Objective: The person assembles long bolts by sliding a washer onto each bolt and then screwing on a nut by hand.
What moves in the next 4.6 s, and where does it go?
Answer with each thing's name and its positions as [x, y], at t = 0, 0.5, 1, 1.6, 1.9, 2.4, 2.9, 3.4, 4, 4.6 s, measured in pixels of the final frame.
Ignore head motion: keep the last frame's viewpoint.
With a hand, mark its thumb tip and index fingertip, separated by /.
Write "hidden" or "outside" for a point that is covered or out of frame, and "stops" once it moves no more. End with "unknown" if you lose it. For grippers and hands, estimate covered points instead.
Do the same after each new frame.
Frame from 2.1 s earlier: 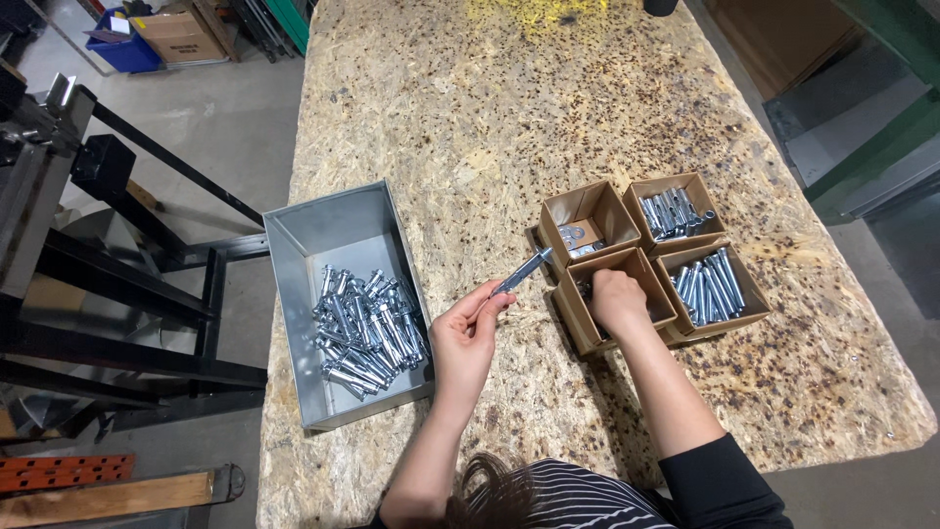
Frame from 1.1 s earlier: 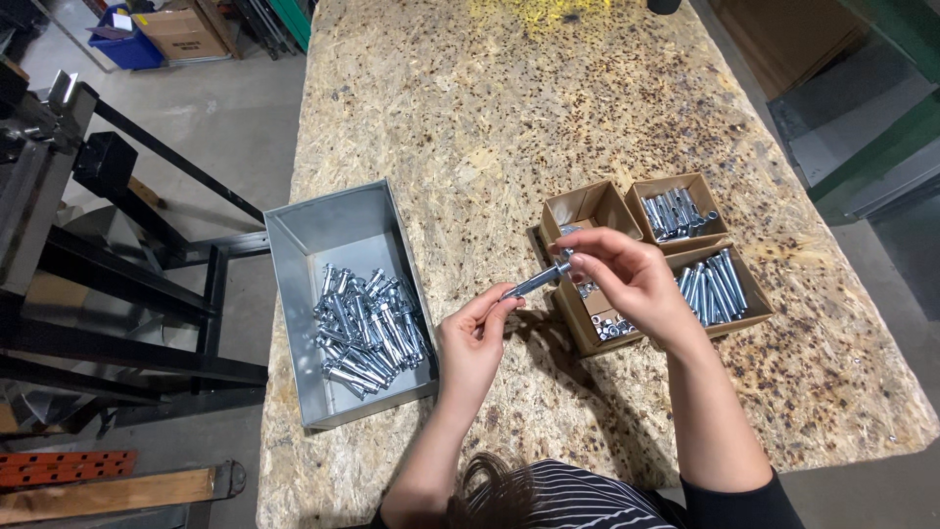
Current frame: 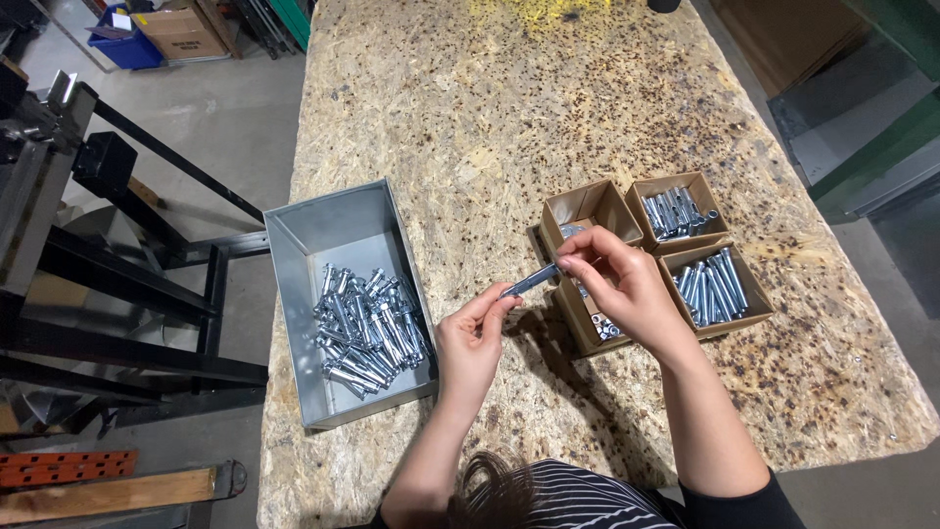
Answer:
right hand: [560, 263]/[557, 254] [569, 247]/[579, 295] [576, 272]/[561, 255] [570, 265]/[566, 291] [573, 264]/[568, 281] [574, 270]/[571, 272] [569, 282]/[562, 269] [570, 267]/[568, 294] [568, 272]/[562, 269] [570, 262]/[570, 285]

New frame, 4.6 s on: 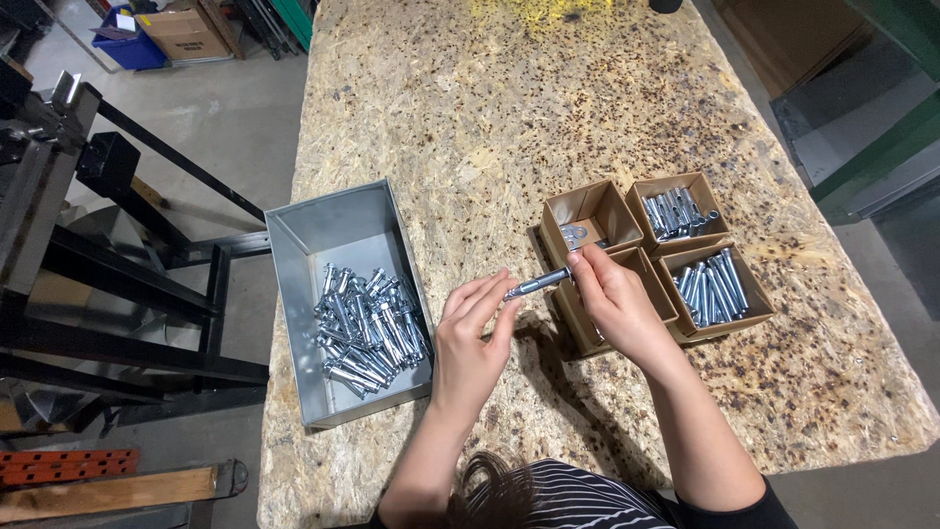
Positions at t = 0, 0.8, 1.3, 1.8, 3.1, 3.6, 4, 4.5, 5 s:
long bolt with sleeve and washer: [539, 282] [357, 313] hidden hidden hidden hidden hidden hidden hidden
steel anchor sleeve: hidden hidden hidden hidden hidden hidden [662, 195] [589, 216] [564, 229]
left hand: [514, 300]/[515, 278] [365, 324]/[353, 323] [392, 288]/[372, 273] [479, 288]/[478, 273] [512, 305]/[513, 289] [512, 295]/[507, 280] [503, 291]/[500, 276] [512, 296]/[509, 279] [509, 298]/[506, 278]
right hand: [571, 261]/[570, 284] [668, 260]/[684, 279] [680, 293]/[701, 298] [687, 279]/[697, 288] [606, 224]/[596, 215] [646, 209]/[652, 205] [653, 201]/[662, 199] [608, 213]/[619, 181] [581, 220]/[595, 196]

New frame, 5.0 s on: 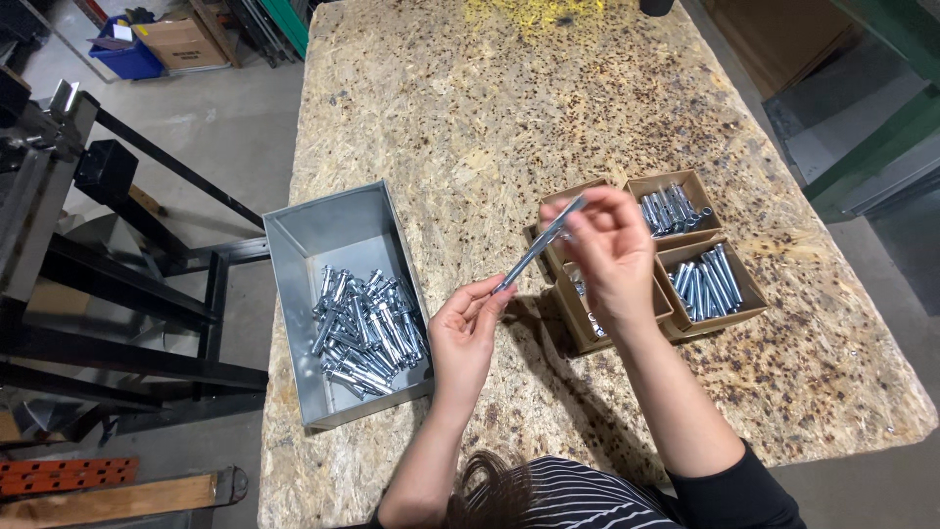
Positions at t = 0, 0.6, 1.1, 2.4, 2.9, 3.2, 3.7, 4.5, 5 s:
long steel bolt: [523, 263] [491, 269] [485, 266] [514, 272] [512, 269] [518, 271] [522, 274] [527, 281] [530, 281]
steel anchor sleeve: [558, 225] [493, 266] [486, 263] [516, 270] [513, 267] [519, 270] [524, 273] [529, 280] [532, 280]
flat steel washer: hidden hidden hidden [530, 250] [527, 247] [535, 251] [539, 254] [549, 268] [552, 268]
steel hex nut: hidden hidden hidden hidden hidden hidden [592, 255] [558, 262] [560, 262]
left hand: [506, 294]/[503, 274] [492, 303]/[485, 282] [485, 309]/[476, 284] [505, 310]/[502, 286] [501, 306]/[498, 284] [507, 308]/[504, 283] [509, 310]/[508, 287] [506, 314]/[509, 291] [502, 317]/[507, 291]
right hand: [574, 216]/[588, 192] [575, 228]/[586, 221] [564, 243]/[566, 233] [596, 334]/[611, 321] [595, 320]/[590, 304] [601, 312]/[595, 305] [592, 270]/[583, 251] [556, 251]/[552, 264] [562, 269]/[552, 246]

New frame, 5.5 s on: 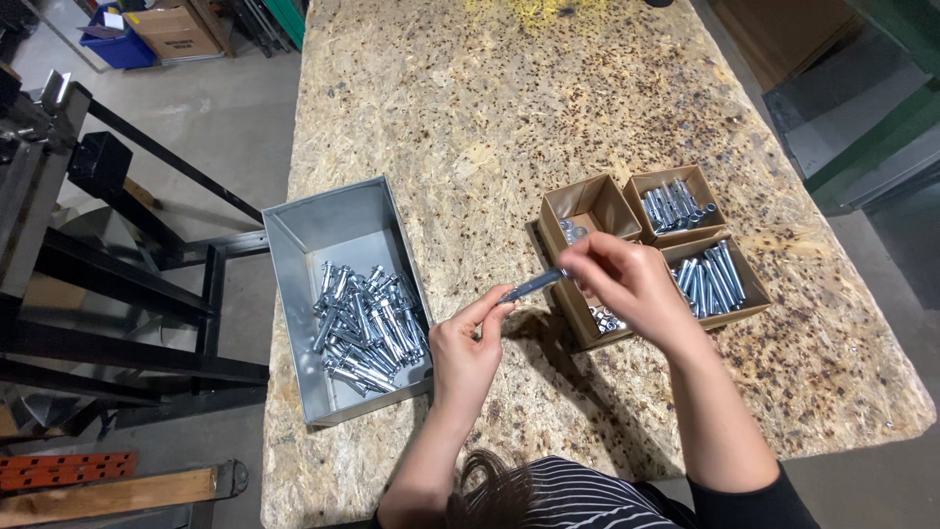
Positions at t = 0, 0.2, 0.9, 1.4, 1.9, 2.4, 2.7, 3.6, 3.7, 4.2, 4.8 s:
long steel bolt: [535, 284] [536, 283] [533, 282] [540, 282] [543, 301] hidden hidden hidden hidden hidden hidden
long steel bolt: hidden hidden hidden hidden hidden hidden hidden hidden [696, 264] [561, 268] [509, 258]
left hand: [508, 313]/[511, 291] [510, 313]/[515, 288] [511, 310]/[516, 286] [497, 309]/[513, 285] [548, 327]/[529, 299] [339, 283]/[344, 314] [354, 282]/[328, 299] [482, 281]/[484, 280] [496, 289]/[498, 285] [532, 301]/[535, 291] [489, 286]/[493, 280]
right hand: [566, 269]/[563, 276] [579, 274]/[566, 264] [565, 267]/[564, 282] [567, 258]/[572, 284] [553, 273]/[560, 295] [641, 262]/[636, 273] [702, 277]/[729, 269] [684, 296]/[686, 282] [703, 297]/[703, 276] [552, 293]/[543, 271] [689, 232]/[677, 221]

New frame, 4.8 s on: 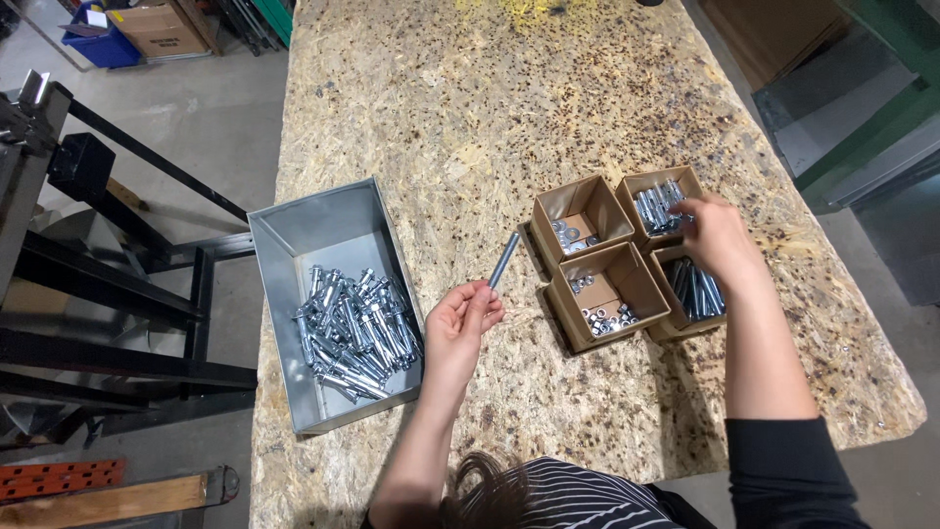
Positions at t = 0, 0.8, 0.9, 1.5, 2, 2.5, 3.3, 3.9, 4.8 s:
long steel bolt: [502, 262] [506, 262] [513, 263] [515, 269] [528, 269] [503, 260] [501, 257] [515, 264] [518, 266]
steel anchor sleeve: hidden [681, 203] [649, 191] [559, 238] [524, 278] [502, 264] [500, 261] [514, 267] [517, 269]
flat steel washer: hidden hidden hidden hidden hidden hidden [548, 204] [525, 243] [529, 246]
left hand: [482, 290]/[486, 284] [485, 297]/[490, 292] [489, 298]/[495, 290] [485, 294]/[492, 284] [505, 302]/[504, 280] [488, 291]/[485, 280] [489, 289]/[485, 279] [500, 298]/[495, 284] [502, 298]/[496, 284]
right hand: [682, 233]/[671, 221] [697, 182]/[694, 182] [677, 169]/[677, 170] [578, 213]/[580, 201] [530, 257]/[527, 223] [557, 238]/[565, 223] [549, 206]/[547, 199] [567, 266]/[569, 241] [586, 314]/[587, 309]

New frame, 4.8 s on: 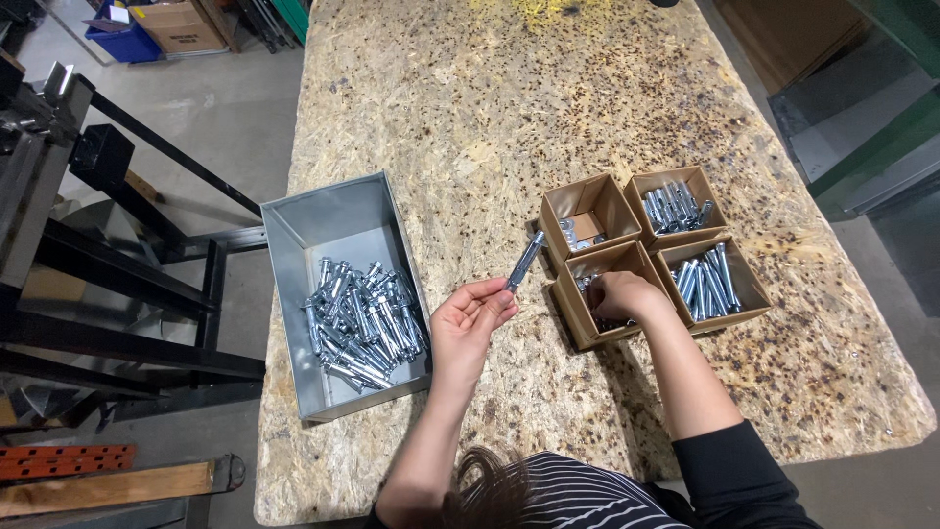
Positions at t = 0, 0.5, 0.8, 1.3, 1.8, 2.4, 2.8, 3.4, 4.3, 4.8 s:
long steel bolt: [524, 262] [545, 274] [542, 278] [543, 280] [540, 279] [534, 270] [537, 270] [528, 267] [532, 268] [537, 270]
steel anchor sleeve: [523, 264] [544, 276] [539, 280] [540, 282] [537, 280] [533, 271] [536, 272] [527, 269] [529, 269] [535, 272]
flat steel washer: [536, 242] [562, 257] [559, 267] [565, 270] [562, 269] [556, 255] [558, 258] [550, 252] [554, 255] [559, 257]
steel hex nut: hidden [581, 248] [575, 255] [575, 266] [572, 264] [564, 251] [566, 254] [557, 249] [561, 252] [565, 255]
right hand: [592, 314]/[593, 309] [592, 262]/[586, 253] [582, 270]/[580, 263] [577, 278]/[572, 262] [578, 274]/[569, 265] [556, 233]/[576, 281] [567, 251]/[563, 247] [570, 235]/[560, 253] [569, 254]/[559, 242] [573, 254]/[567, 267]

